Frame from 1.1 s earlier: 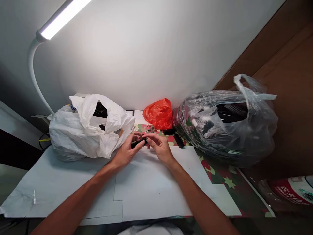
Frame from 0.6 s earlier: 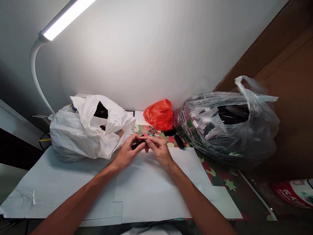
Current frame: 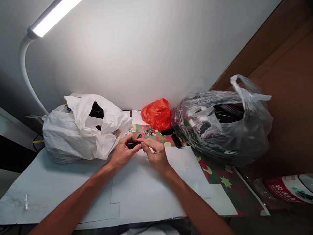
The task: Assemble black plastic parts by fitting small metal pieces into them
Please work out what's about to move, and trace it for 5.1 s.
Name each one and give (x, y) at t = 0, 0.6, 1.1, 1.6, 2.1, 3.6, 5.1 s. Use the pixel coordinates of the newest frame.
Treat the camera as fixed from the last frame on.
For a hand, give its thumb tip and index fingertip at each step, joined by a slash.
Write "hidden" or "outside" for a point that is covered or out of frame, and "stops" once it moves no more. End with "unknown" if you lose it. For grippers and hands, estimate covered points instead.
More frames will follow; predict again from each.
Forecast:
black plastic clip part: (134, 144) (136, 149) (136, 148) (137, 147) (137, 152) (136, 146) (137, 147)
left hand: (143, 144)/(135, 146) (148, 149)/(140, 151) (148, 149)/(136, 150) (145, 148)/(141, 150) (139, 156)/(140, 153) (140, 149)/(139, 149) (137, 152)/(139, 143)
right hand: (141, 143)/(135, 140) (143, 147)/(144, 149) (142, 147)/(145, 151) (149, 137)/(148, 140) (137, 134)/(139, 136) (132, 126)/(133, 128) (144, 143)/(142, 139)

